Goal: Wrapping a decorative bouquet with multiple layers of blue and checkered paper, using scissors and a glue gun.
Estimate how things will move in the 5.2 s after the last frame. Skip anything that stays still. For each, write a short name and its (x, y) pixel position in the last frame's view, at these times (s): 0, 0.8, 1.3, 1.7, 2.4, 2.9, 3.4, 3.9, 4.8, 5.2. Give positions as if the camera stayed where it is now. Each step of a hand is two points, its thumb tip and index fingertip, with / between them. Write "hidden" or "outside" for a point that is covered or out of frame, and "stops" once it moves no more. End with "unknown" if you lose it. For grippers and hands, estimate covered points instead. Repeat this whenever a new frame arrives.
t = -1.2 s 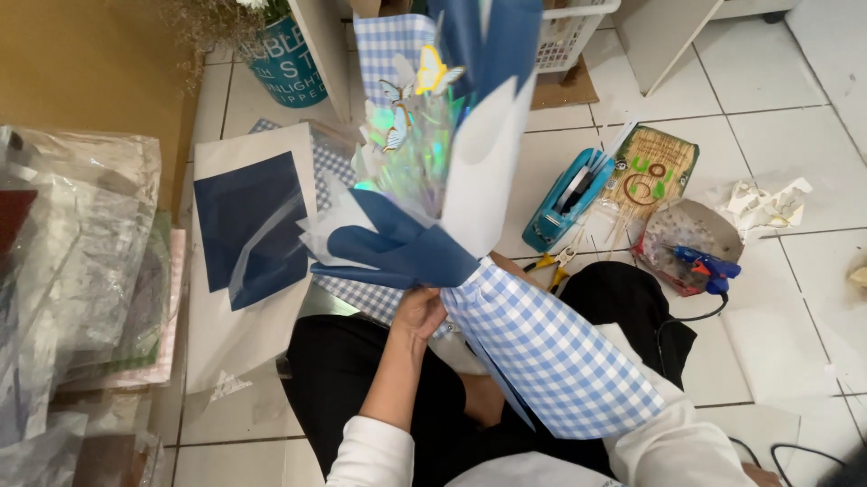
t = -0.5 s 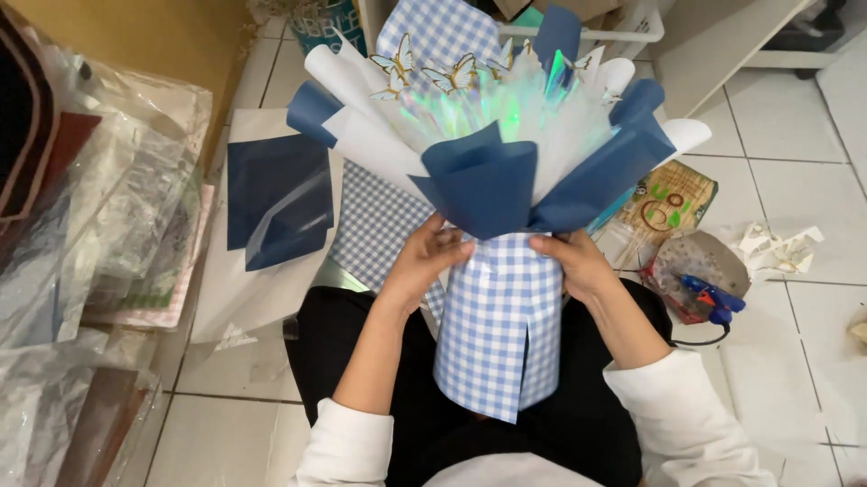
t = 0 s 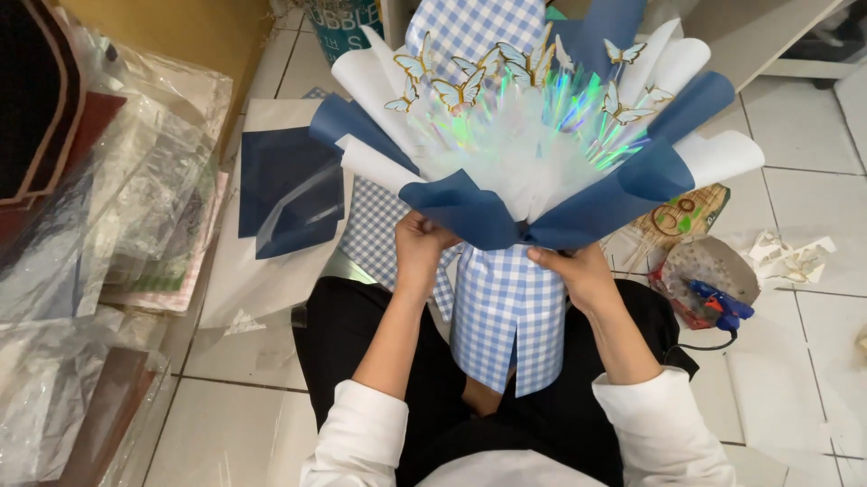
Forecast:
blue and white butterfly bouquet with checkered wrap: (518, 203) (520, 192) (520, 189) (514, 189) (506, 197) (492, 178) (479, 195) (487, 189) (499, 177) (497, 189)
left hand: (460, 228)/(455, 216) (457, 227)/(445, 209) (477, 238)/(456, 233) (483, 235)/(474, 241) (504, 239)/(481, 224) (495, 210)/(477, 208) (485, 215)/(464, 224) (499, 226)/(476, 217) (507, 230)/(480, 209) (507, 230)/(478, 204)
right hand: (528, 261)/(554, 220) (519, 248)/(544, 221) (514, 244)/(540, 223) (506, 241)/(520, 234) (514, 240)/(525, 216) (498, 225)/(512, 201) (504, 245)/(513, 226) (508, 229)/(513, 211) (569, 223)/(568, 217) (552, 239)/(547, 241)

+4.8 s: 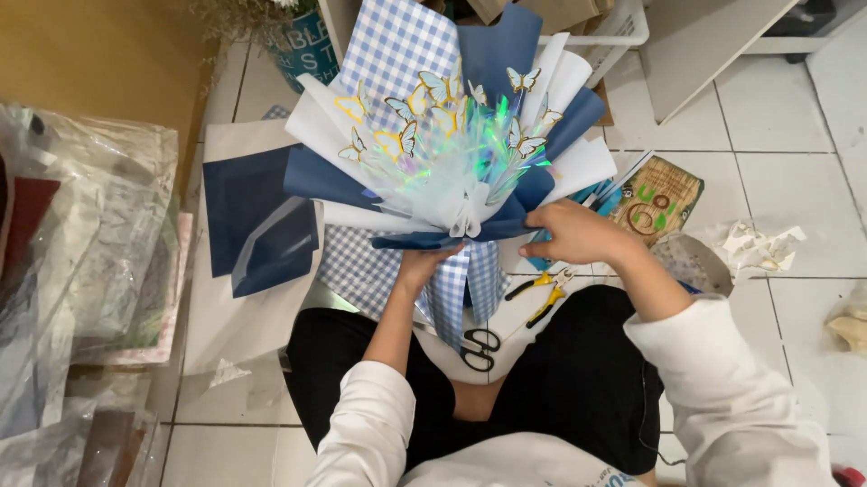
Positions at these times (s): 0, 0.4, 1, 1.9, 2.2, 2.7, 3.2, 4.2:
blue and white butterfly bouquet with checkered wrap: (454, 196) (454, 207) (456, 190) (455, 215) (458, 227) (458, 211) (456, 215) (464, 209)
left hand: (470, 248)/(442, 223) (470, 249)/(440, 219) (466, 251)/(439, 222) (463, 266)/(436, 241) (464, 260)/(434, 247) (460, 245)/(448, 241) (461, 250)/(448, 244) (491, 236)/(464, 233)
right hand: (526, 247)/(527, 237) (513, 261)/(510, 258) (539, 257)/(530, 241) (463, 266)/(480, 235) (473, 295)/(497, 256) (558, 266)/(560, 256) (549, 228)/(555, 232) (533, 238)/(528, 249)

